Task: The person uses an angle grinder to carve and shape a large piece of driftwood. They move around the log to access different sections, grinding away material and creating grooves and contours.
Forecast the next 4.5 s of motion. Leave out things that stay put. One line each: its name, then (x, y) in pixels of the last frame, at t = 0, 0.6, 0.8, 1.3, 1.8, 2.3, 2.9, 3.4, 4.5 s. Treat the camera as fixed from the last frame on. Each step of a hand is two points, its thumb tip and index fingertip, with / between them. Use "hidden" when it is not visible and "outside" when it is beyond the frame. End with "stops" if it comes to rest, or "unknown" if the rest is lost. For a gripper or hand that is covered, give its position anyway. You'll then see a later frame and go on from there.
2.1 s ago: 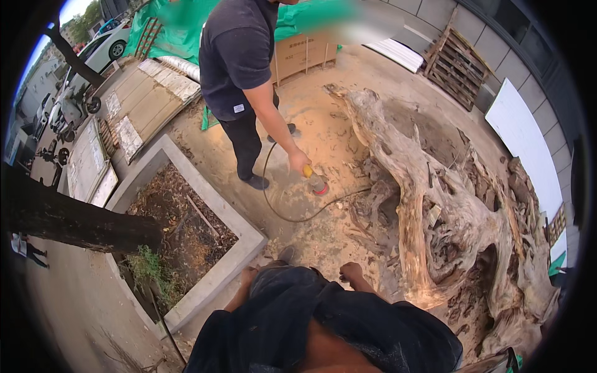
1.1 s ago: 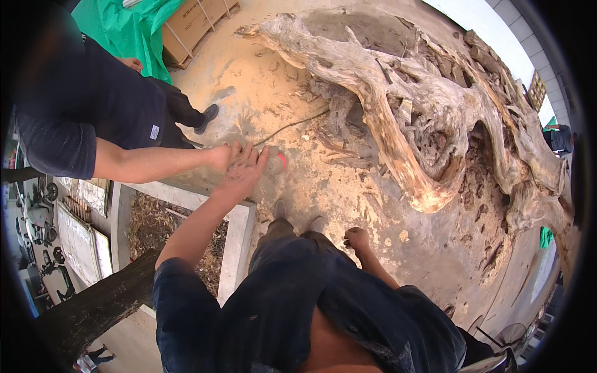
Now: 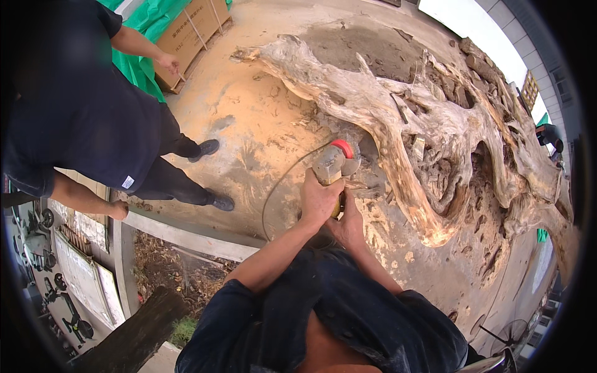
yellow angle grinder with red wire brush: (330, 170) (336, 73) (325, 81) (307, 95) (287, 97) (272, 100) (258, 108) (235, 111) (227, 88)
left hand: (340, 180)/(325, 171) (350, 100)/(334, 84) (319, 98)/(315, 88) outside outside (218, 39)/(223, 38) (235, 53)/(240, 50) (254, 61)/(261, 58) (237, 54)/(239, 55)
right hand: (323, 214)/(345, 186) (335, 111)/(348, 88) (325, 106)/(332, 97) (307, 113)/(313, 105) (288, 108)/(294, 102) (262, 94)/(272, 93) (244, 91)/(253, 95) (227, 83)/(235, 88) (223, 75)/(230, 79)

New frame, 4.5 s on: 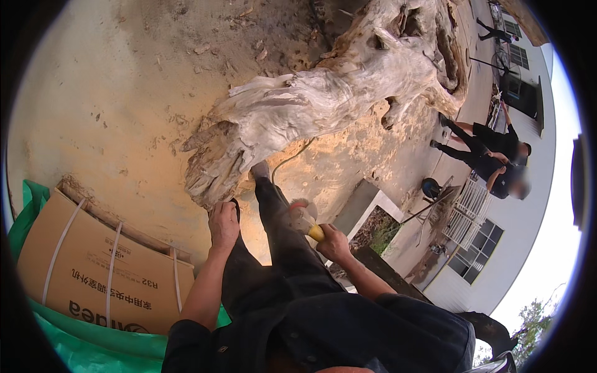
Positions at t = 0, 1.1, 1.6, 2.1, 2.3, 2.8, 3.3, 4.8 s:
yellow angle grinder with red wire brush: (308, 225) (326, 215) (306, 226) (323, 230) (320, 231) (308, 231) (304, 232) (331, 220)
left hand: (233, 208)/(233, 204) (266, 258)/(261, 249) (280, 270)/(273, 259) (267, 257)/(262, 247) (280, 234)/(279, 223) (274, 164)/(275, 154) (279, 143)/(282, 132) (225, 262)/(218, 251)
right hand: (318, 240)/(318, 228) (330, 237)/(330, 226) (309, 248)/(313, 237) (322, 248)/(324, 239) (319, 250)/(321, 241) (307, 251)/(309, 241) (304, 251)/(307, 241) (333, 242)/(334, 230)

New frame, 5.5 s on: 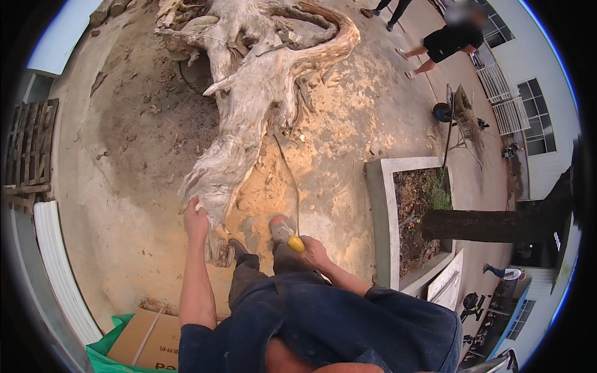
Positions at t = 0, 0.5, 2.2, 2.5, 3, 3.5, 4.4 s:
yellow angle grinder with red wire brush: (286, 236) (281, 233) (231, 315) (199, 315) (173, 290) (157, 243) (175, 236)
left hand: (197, 217)/(194, 204) (221, 299)/(218, 295) (105, 257)/(107, 252) (103, 226)/(108, 220) (117, 218)/(126, 215) (125, 240)/(144, 231) (152, 243)/(164, 228)
right hand: (295, 254)/(295, 244) (298, 248)/(294, 236) (215, 328)/(223, 326) (184, 321)/(191, 322) (152, 286)/(161, 289) (139, 241)/(148, 243) (160, 232)/(168, 234)

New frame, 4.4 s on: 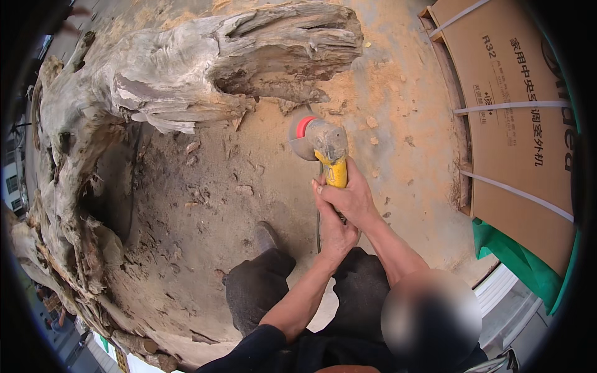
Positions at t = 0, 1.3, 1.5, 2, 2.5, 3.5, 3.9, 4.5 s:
yellow angle grinder with red wire brush: (326, 147) (280, 104) (301, 89) (303, 91) (277, 87) (282, 103) (281, 108) (299, 120)
left hand: (361, 208)/(315, 181) (326, 156)/(296, 132) (331, 148)/(298, 123) (333, 150)/(299, 125) (323, 148)/(291, 125) (327, 158)/(297, 136) (326, 163)/(312, 144) (338, 171)/(333, 157)
right hand: (324, 187)/(328, 169) (284, 141)/(293, 125) (296, 127)/(307, 112) (299, 127)/(308, 109) (282, 128)/(291, 110) (289, 140)/(296, 118) (287, 146)/(295, 128) (304, 150)/(313, 131)

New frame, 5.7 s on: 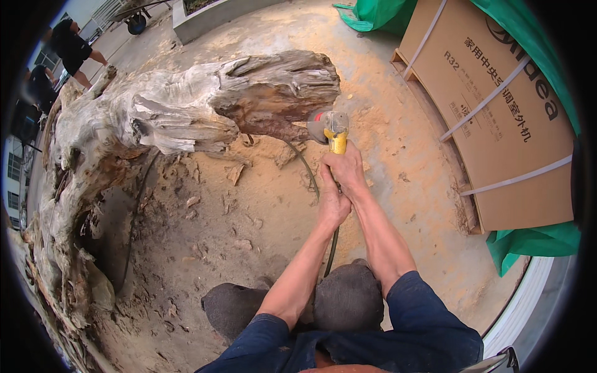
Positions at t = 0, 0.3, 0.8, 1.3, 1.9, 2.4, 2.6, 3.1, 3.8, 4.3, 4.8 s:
yellow angle grinder with red wire brush: (334, 129) (316, 126) (319, 133) (317, 122) (300, 69) (318, 78) (299, 80) (291, 80) (327, 113) (280, 109) (269, 102)
left hand: (353, 185)/(318, 162) (346, 181)/(310, 158) (349, 189)/(315, 169) (352, 182)/(312, 158) (348, 124)/(300, 103) (358, 147)/(313, 115) (344, 145)/(295, 119) (337, 139)/(284, 120) (376, 192)/(321, 162) (289, 291)/(250, 260) (303, 315)/(281, 292)
right hand: (326, 158)/(328, 150) (313, 156)/(317, 147) (316, 163)/(319, 155) (315, 154)/(318, 145) (303, 97)/(306, 95) (315, 106)/(318, 103) (298, 109)/(303, 106) (285, 101)/(295, 101) (320, 129)/(321, 127) (278, 145)/(284, 141) (273, 126)/(277, 123)

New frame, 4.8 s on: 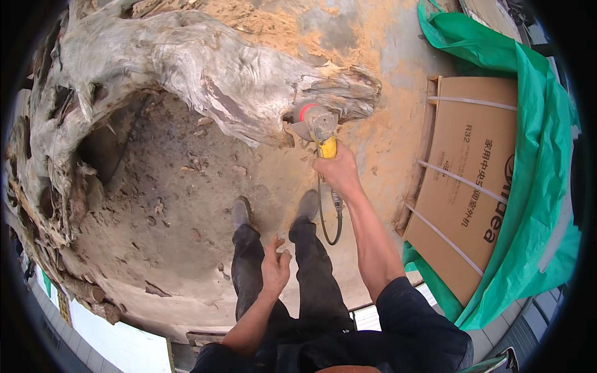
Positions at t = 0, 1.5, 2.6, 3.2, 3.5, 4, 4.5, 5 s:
yellow angle grinder with red wire brush: (321, 129) (296, 170) (250, 141) (240, 115) (250, 95) (268, 121) (334, 171) (332, 155)
left hand: (285, 253)/(275, 236) (306, 226)/(290, 185) (273, 192)/(266, 149) (272, 166)/(260, 125) (289, 152)/(272, 108) (302, 182)/(287, 142) (338, 217)/(331, 180) (316, 196)/(321, 158)
right hand: (317, 157)/(319, 147) (289, 201)/(296, 186) (254, 170)/(260, 153) (249, 138)/(253, 134) (260, 109)/(265, 112) (278, 147)/(280, 140) (321, 192)/(328, 183) (315, 170)/(319, 163)

